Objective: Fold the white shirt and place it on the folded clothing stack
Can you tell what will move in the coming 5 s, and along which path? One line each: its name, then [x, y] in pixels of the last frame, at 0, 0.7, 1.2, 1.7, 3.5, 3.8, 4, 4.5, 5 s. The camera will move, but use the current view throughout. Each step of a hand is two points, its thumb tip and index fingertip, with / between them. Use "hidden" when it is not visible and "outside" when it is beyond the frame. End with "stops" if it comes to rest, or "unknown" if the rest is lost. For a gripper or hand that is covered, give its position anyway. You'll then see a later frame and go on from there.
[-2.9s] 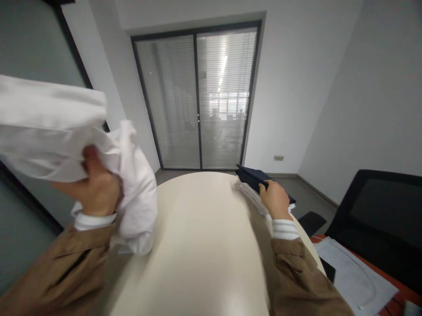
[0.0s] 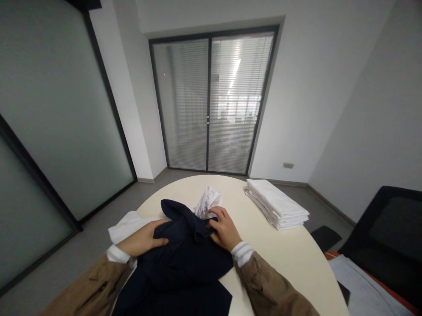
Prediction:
navy button shirt: [179, 259] [181, 261] [186, 258] [195, 250] [176, 247] [176, 248] [166, 236] [167, 233] [166, 232]
left hand: [170, 240]/[177, 227] [164, 237]/[167, 229] [155, 237]/[163, 231] [159, 232]/[161, 221] unknown
right hand: [212, 231]/[207, 229] [212, 240]/[204, 224] [230, 215]/[230, 204] [241, 180]/[238, 174] [219, 196]/[231, 194] [213, 212]/[218, 211] [210, 180]/[214, 178] [203, 232]/[203, 213] [233, 198]/[232, 190]

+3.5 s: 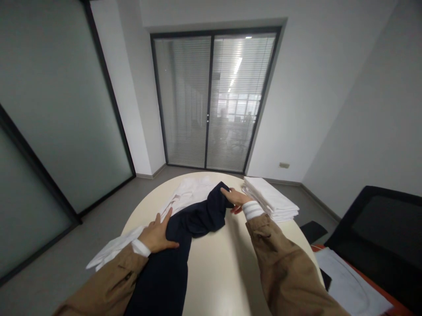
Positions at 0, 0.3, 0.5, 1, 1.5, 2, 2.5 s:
navy button shirt: [179, 235] [179, 236] [171, 225] [171, 222] [171, 221] [175, 217] [175, 217]
folded white shirt: [270, 194] [270, 194] [270, 194] [270, 194] [270, 194] [264, 173] [221, 208]
right hand: [219, 191]/[229, 190] [213, 205]/[217, 205] [211, 177]/[214, 175] [203, 223]/[203, 207] [232, 193]/[231, 186] [272, 181]/[274, 182] [255, 188]/[256, 185]

